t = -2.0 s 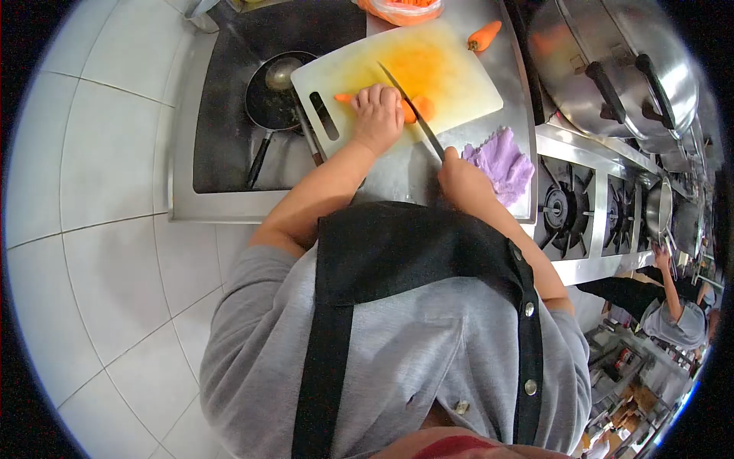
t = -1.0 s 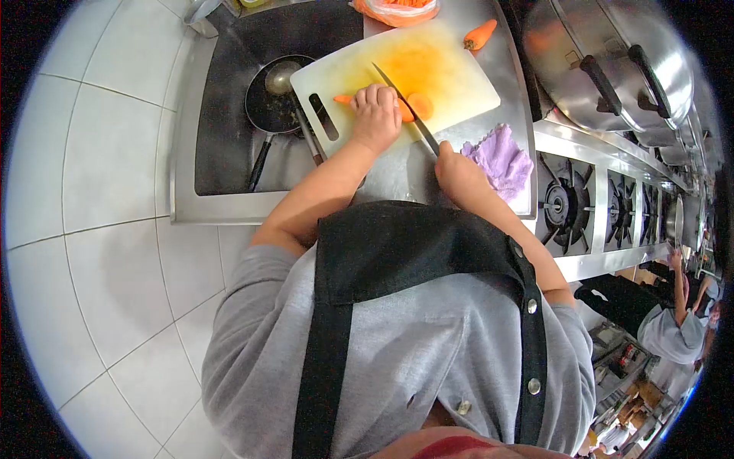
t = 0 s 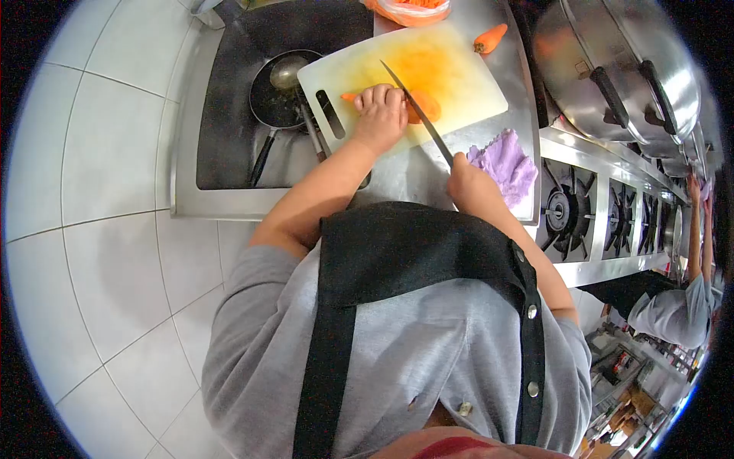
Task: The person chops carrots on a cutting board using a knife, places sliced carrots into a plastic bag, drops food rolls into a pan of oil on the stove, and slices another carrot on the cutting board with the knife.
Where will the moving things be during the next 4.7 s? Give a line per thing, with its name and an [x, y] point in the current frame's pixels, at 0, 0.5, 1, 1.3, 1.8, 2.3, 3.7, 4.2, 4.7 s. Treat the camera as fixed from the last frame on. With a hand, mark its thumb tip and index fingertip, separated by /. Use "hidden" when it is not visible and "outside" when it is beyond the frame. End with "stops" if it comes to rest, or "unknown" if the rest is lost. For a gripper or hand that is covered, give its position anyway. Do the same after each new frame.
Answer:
large kitchen knife: [428, 124] [430, 130] [423, 122] [463, 118] [475, 133] [469, 130] [425, 83] stops
long peeled carrot: [375, 103] [375, 104] [377, 104] [357, 96] [359, 90] stops
left hand: [401, 107]/[400, 95] [402, 104]/[399, 94] [406, 109]/[399, 96] [390, 109]/[386, 90] [427, 98]/[425, 86] [416, 93]/[418, 86] [427, 104]/[428, 98] [423, 104]/[423, 98] [428, 110]/[426, 99]
right hand: [457, 175]/[461, 171] [460, 181]/[465, 176] [447, 161]/[448, 156] [477, 165]/[485, 164] [487, 178]/[495, 174] [485, 170]/[490, 167] [449, 121]/[451, 118] stops

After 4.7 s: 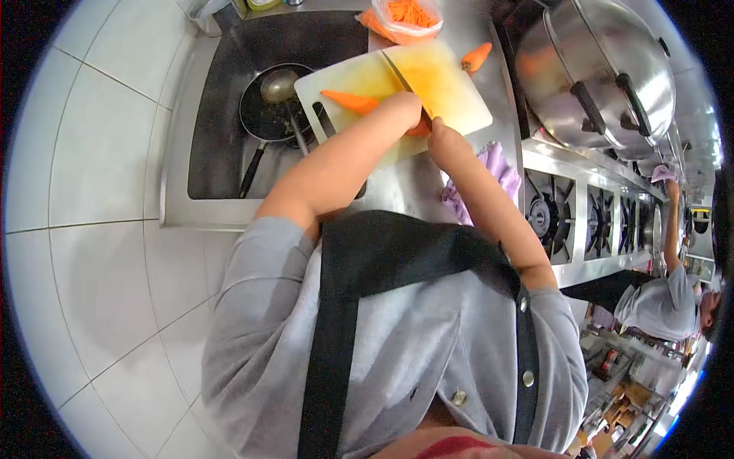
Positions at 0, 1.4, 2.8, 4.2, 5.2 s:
left hand: [421, 123]/[418, 113] [411, 121]/[409, 115] [410, 112]/[408, 109] [404, 117]/[403, 119] [399, 119]/[399, 119]
right hand: [437, 134]/[438, 130] [433, 133]/[435, 130] [426, 136]/[430, 133] [424, 128]/[431, 126] [422, 130]/[423, 126]

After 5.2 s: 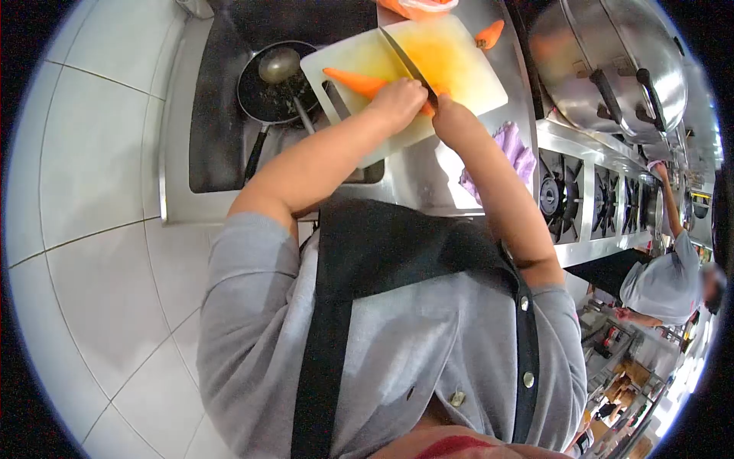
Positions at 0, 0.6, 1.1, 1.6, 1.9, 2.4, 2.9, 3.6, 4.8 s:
large kitchen knife: [419, 77] [415, 77] [413, 77] [414, 78] [415, 78] [415, 74] [421, 79] [489, 127] [439, 113]
bunch of cut carrot pieces: [429, 106] [437, 97] [436, 96] [435, 97] [436, 96] [424, 100] [458, 100] [456, 111] [429, 92]
left hand: [416, 98]/[416, 98] [415, 98]/[415, 99] [414, 96]/[414, 96] [413, 99]/[412, 99] [410, 99]/[410, 100] [410, 91]/[411, 92] [456, 120]/[460, 107] [436, 52]/[437, 58] [415, 60]/[411, 53]
right hand: [441, 110]/[441, 105] [434, 113]/[437, 109] [430, 114]/[436, 108] [430, 114]/[435, 111] [425, 111]/[432, 111] [433, 105]/[440, 102] [454, 122]/[470, 108] [496, 162]/[494, 151] [445, 145]/[452, 137]

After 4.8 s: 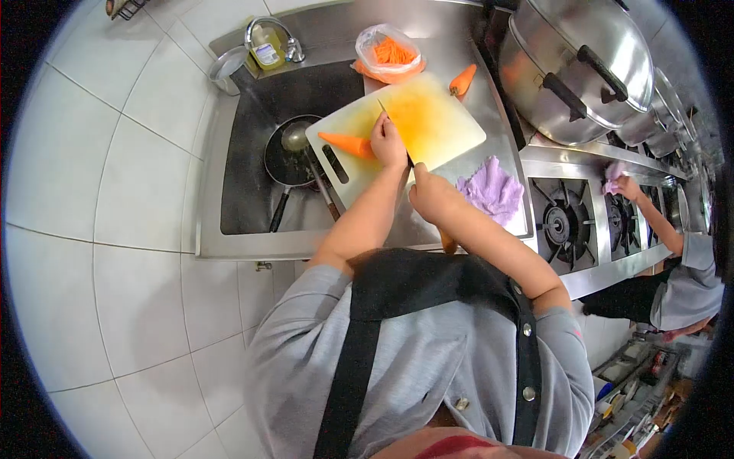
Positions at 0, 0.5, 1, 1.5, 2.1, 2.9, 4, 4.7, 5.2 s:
large kitchen knife: [407, 157] [439, 99] [486, 112] [473, 153] [476, 169] [471, 169] [434, 167] [429, 162] [421, 156]
long peeled carrot: [350, 145] [350, 145] [350, 145] [350, 145] [350, 145] [393, 148] stops
bunch of cut carrot pieces: [400, 142] [398, 47] hidden hidden hidden hidden hidden hidden hidden
left hand: [387, 118]/[386, 113] [365, 16]/[369, 13] [393, 21]/[391, 13] [392, 79]/[397, 70] [402, 74]/[402, 73] [396, 152]/[399, 139] [400, 145]/[400, 136] stops
right hand: [417, 184]/[423, 176] [454, 128]/[458, 114] [493, 158]/[504, 147] [482, 188]/[490, 187] [478, 203]/[481, 200] [474, 201]/[477, 200] [458, 203]/[465, 199] [453, 199]/[460, 194] [445, 185]/[448, 183]

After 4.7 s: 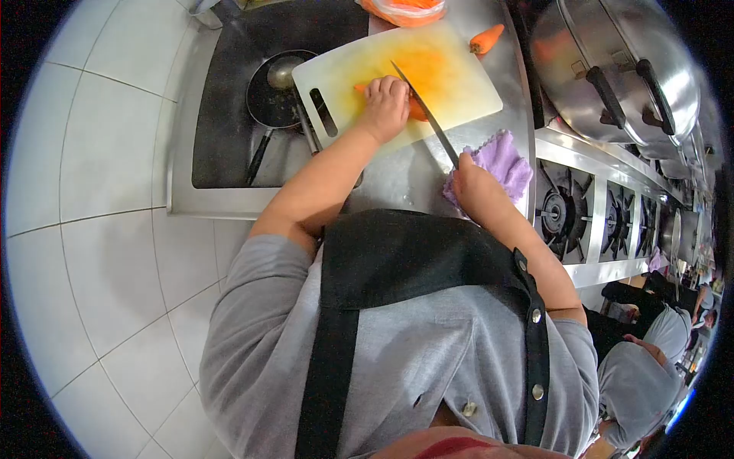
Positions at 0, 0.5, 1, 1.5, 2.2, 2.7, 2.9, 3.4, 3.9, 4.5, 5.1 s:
large kitchen knife: [436, 126] [427, 116] [444, 122] [441, 133] [437, 129] [425, 120] [426, 119] [428, 119] [430, 122] [431, 124] [419, 115]
right hand: [457, 174]/[466, 169] [450, 154]/[453, 151] [459, 164]/[470, 163] [461, 181]/[471, 178] [460, 174]/[467, 171] [447, 156]/[449, 154] [445, 156]/[451, 152] [440, 157]/[447, 152] [443, 157]/[450, 153] [452, 166]/[458, 162] [437, 150]/[442, 145]

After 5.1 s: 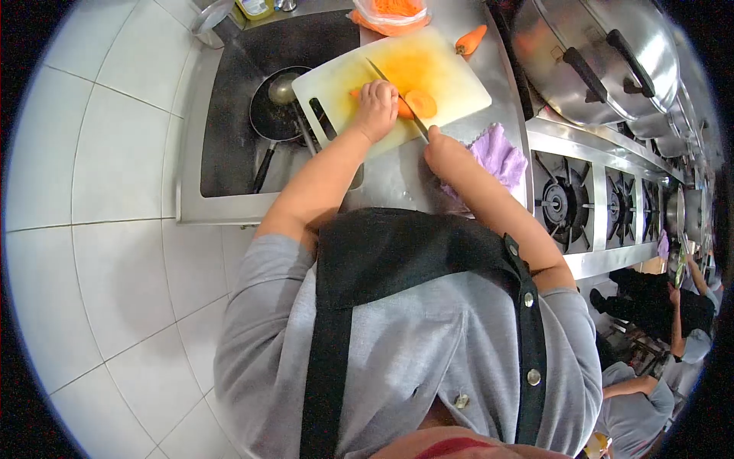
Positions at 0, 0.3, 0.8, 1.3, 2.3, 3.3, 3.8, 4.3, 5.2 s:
left hand: [394, 100]/[393, 92] [388, 102]/[392, 97] [381, 103]/[391, 94] stops

